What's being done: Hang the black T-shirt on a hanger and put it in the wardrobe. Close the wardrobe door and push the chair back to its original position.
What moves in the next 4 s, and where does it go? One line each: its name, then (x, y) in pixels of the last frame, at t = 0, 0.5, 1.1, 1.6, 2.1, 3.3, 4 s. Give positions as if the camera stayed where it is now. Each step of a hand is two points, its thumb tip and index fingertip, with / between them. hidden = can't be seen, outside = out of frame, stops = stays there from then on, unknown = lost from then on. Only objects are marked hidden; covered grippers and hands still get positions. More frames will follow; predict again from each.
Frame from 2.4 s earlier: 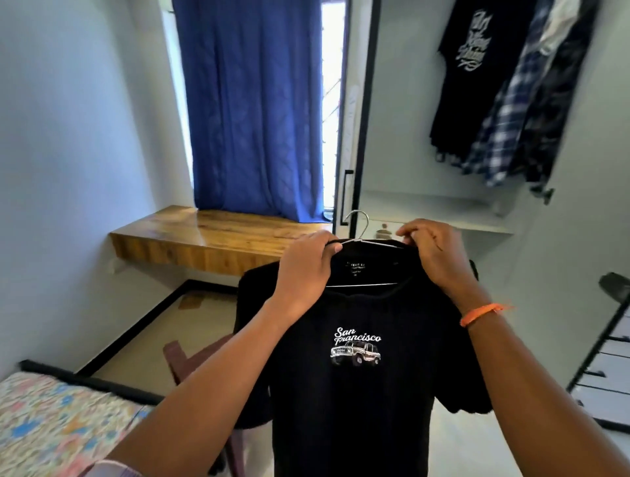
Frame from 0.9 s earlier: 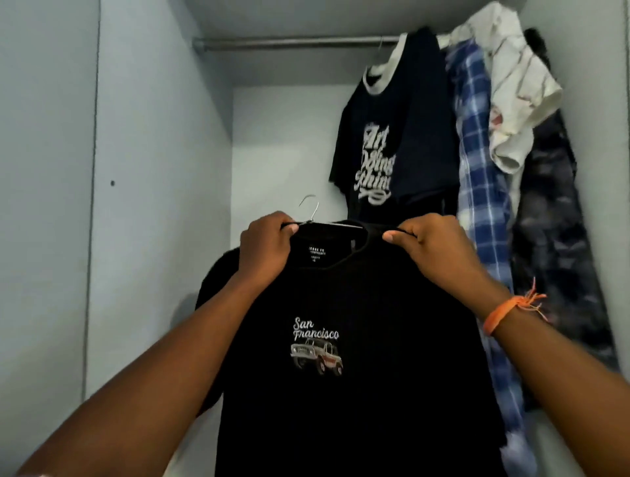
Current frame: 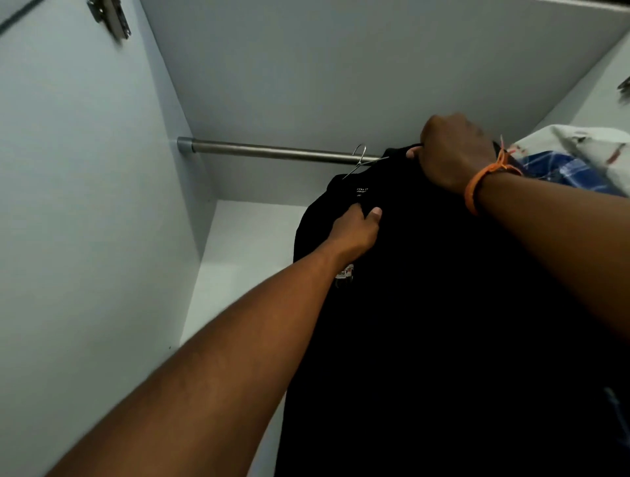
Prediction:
black San Francisco T-shirt on a wire hanger: (423, 325) (407, 309) (397, 324) (439, 346) hidden hidden hidden
left hand: (377, 209)/(368, 211) (374, 200)/(367, 201) (381, 207)/(373, 207) (401, 234)/(396, 245) outside unknown
right hand: (411, 150)/(430, 142) (397, 146)/(414, 133) (394, 151)/(407, 139) (434, 187)/(474, 165) outside unknown

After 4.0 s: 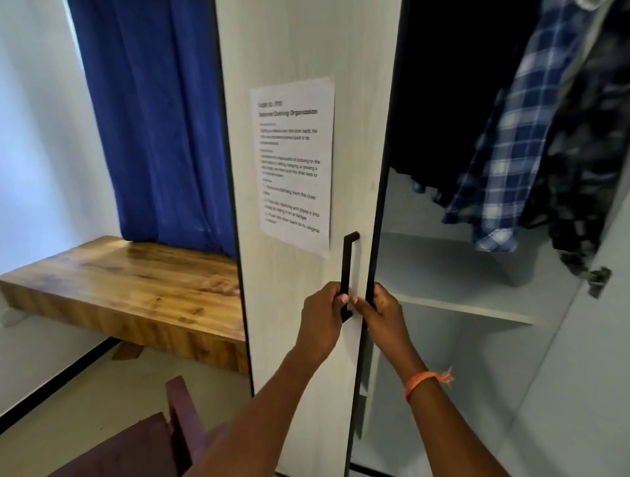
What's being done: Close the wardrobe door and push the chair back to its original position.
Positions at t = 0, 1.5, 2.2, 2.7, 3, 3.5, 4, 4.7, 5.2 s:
wardrobe door with paper sheet: (305, 216) (309, 252) (309, 252) (309, 252) (309, 252) (309, 252) (309, 252) (304, 244) (306, 238)
plain wardrobe door with keyhole: (586, 374) (586, 374) outside outside outside (540, 273) (510, 243) (502, 253) (500, 246)
left hand: (342, 293)/(348, 299) (439, 378)/(453, 375) outside outside (627, 436)/(617, 433) (413, 320)/(407, 308) (381, 261)/(369, 251) (377, 268)/(379, 266) (379, 262)/(381, 258)
right hand: (351, 292)/(352, 287) (464, 384)/(460, 373) outside outside outside (446, 314)/(446, 310) (408, 275)/(409, 282) (406, 269)/(406, 276) (400, 260)/(402, 267)

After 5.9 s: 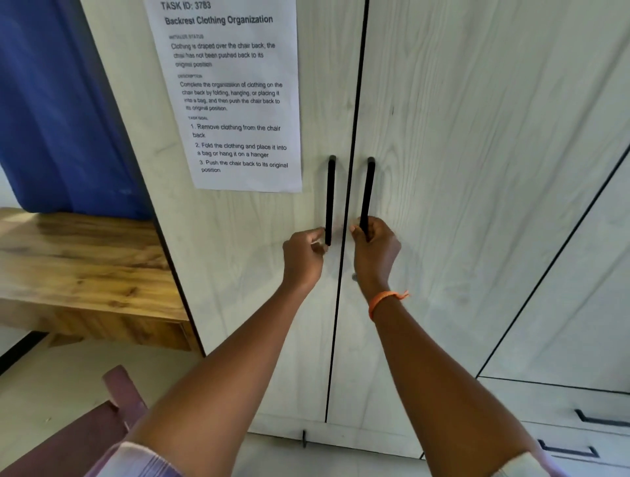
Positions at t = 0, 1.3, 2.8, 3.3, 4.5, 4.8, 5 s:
maroon plastic chair: (79, 433) outside outside outside outside outside outside
left hand: (321, 247)/(322, 229) outside outside outside outside outside outside
right hand: (354, 226)/(357, 228) outside outside outside outside outside outside

